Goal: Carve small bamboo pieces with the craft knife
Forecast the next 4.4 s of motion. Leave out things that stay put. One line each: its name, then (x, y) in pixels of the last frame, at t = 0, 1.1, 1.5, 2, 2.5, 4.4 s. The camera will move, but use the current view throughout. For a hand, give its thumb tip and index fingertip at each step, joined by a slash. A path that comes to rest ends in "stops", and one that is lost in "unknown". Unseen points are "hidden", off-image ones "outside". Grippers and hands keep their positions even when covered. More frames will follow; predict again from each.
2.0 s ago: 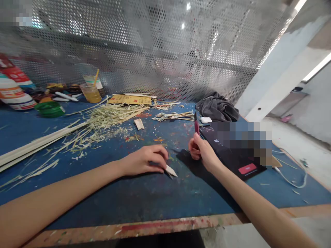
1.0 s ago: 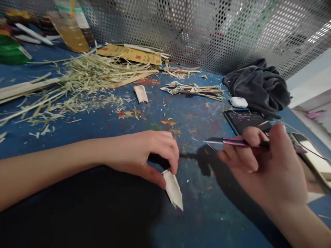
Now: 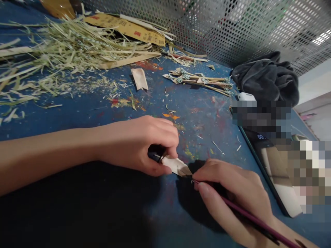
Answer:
pink craft knife: (243, 214) (230, 210) (229, 209) (232, 208) (232, 213) outside
pointed bamboo piece: (176, 166) (175, 162) (176, 162) (175, 163) (177, 163) (168, 193)
left hand: (173, 169)/(171, 166) (172, 168)/(174, 162) (171, 165)/(172, 164) (170, 163)/(171, 164) (170, 163)/(170, 163) (173, 173)/(185, 168)
right hand: (200, 186)/(193, 187) (193, 185)/(195, 193) (193, 181)/(196, 192) (192, 180)/(198, 195) (198, 193)/(203, 211) (188, 210)/(190, 226)

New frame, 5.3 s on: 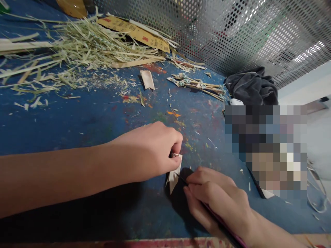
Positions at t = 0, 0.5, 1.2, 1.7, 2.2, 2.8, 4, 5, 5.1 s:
pink craft knife: (220, 220) (220, 231) outside (241, 216) (247, 173) stops
pointed bamboo piece: (175, 173) (175, 173) (175, 176) (208, 144) (197, 174) hidden (200, 139) (193, 141) (206, 135)
left hand: (176, 158)/(171, 159) (177, 158)/(170, 161) (178, 157)/(168, 160) (191, 119)/(175, 124) (203, 139)/(171, 161) (221, 152)/(177, 184) (184, 137)/(167, 149) (185, 139)/(171, 150) (190, 135)/(176, 148)
right hand: (191, 200)/(198, 220) (185, 213)/(195, 230) (211, 222)/(209, 239) (201, 146)/(194, 143) (180, 164)/(194, 188) (188, 199)/(184, 217) (197, 140)/(199, 135) (196, 135)/(192, 139) (209, 129)/(193, 131)

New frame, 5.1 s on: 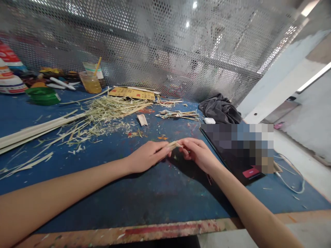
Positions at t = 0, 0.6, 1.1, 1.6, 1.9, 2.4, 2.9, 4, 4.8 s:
pointed bamboo piece: (173, 145) (173, 151) (177, 171) (146, 131) (128, 108) stops
small diamond-shaped bamboo chip: hidden (177, 155) (221, 122) (192, 135) (181, 150) (176, 148) (176, 148) (175, 148) (156, 119)
left hand: (171, 149)/(166, 160) (173, 155)/(165, 164) (176, 173)/(173, 179) (152, 122)/(148, 112) (176, 148)/(176, 155) (175, 149)/(170, 150) (176, 151)/(169, 154) (171, 149)/(169, 151) (149, 122)/(148, 122)
right hand: (181, 143)/(175, 147) (178, 149)/(180, 152) (220, 118)/(221, 130) (195, 131)/(193, 136) (183, 147)/(182, 147) (181, 150)/(177, 150) (179, 146)/(177, 145) (179, 148)/(178, 148) (202, 133)/(187, 142)

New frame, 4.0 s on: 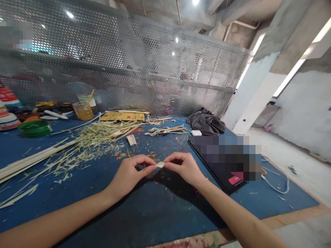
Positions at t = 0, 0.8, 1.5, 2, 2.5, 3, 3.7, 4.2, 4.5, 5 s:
small diamond-shaped bamboo chip: (160, 165) (143, 140) (150, 147) (158, 175) (169, 151) (182, 144) hidden hidden hidden hidden
left hand: (157, 166)/(155, 169) (135, 144)/(134, 144) (140, 149)/(140, 150) (153, 173)/(155, 175) (152, 170)/(153, 170) (153, 168)/(152, 170) (154, 172)/(152, 174) (160, 224)/(165, 186) outside/(152, 205) (46, 176)/(57, 167)
right hand: (163, 165)/(163, 165) (182, 148)/(172, 157) (168, 159)/(167, 163) (160, 174)/(158, 180) (171, 153)/(174, 164) (180, 147)/(177, 148) (177, 151)/(176, 154) (166, 167)/(166, 171) (166, 169)/(166, 173) (165, 173)/(163, 174)

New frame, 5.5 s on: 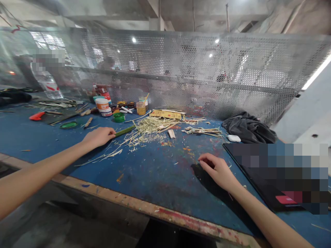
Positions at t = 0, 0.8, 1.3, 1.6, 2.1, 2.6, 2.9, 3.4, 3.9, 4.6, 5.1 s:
pink craft knife: (231, 196) (221, 176) (218, 152) (223, 147) (220, 148) (218, 147) (218, 151) (222, 173) (221, 186) (223, 169) (216, 161)
notched bamboo piece: (172, 134) (172, 134) (189, 166) (190, 177) (190, 176) (190, 177) (190, 178) (191, 175) stops
long bamboo strip: (111, 136) (129, 134) stops
left hand: (117, 136)/(114, 135) (174, 129)/(171, 128) (184, 158)/(186, 159) (189, 167)/(192, 170) (191, 171)/(197, 169) (184, 180)/(196, 170) (186, 174)/(194, 173) (182, 182)/(187, 170) (187, 177)/(189, 170) (191, 166)/(188, 171) (189, 175)/(188, 173)
right hand: (200, 162)/(198, 163) (210, 164)/(216, 169) (219, 154)/(214, 145) (223, 139)/(216, 148) (213, 148)/(211, 150) (214, 146)/(212, 147) (213, 149)/(211, 150) (199, 171)/(198, 168) (197, 177)/(200, 178) (202, 171)/(205, 173) (205, 164)/(209, 165)

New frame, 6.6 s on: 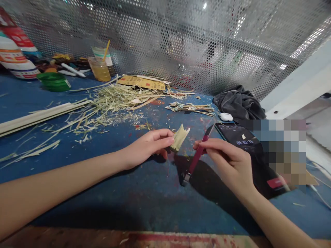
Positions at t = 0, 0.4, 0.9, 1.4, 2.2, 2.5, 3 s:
pink craft knife: (198, 154) (211, 141) (192, 153) (192, 151) (187, 153) (182, 162) (187, 151)
notched bamboo piece: (179, 138) (179, 142) (176, 154) (176, 153) (174, 154) (174, 152) (175, 151)
left hand: (178, 140)/(174, 145) (179, 147)/(178, 145) (177, 154)/(177, 153) (177, 150)/(178, 151) (174, 150)/(174, 152) (176, 149)/(174, 152) (177, 144)/(174, 149)
right hand: (207, 149)/(199, 147) (207, 142)/(210, 134) (196, 156)/(188, 152) (197, 156)/(189, 150) (195, 163)/(183, 154) (192, 167)/(179, 164) (195, 160)/(186, 154)

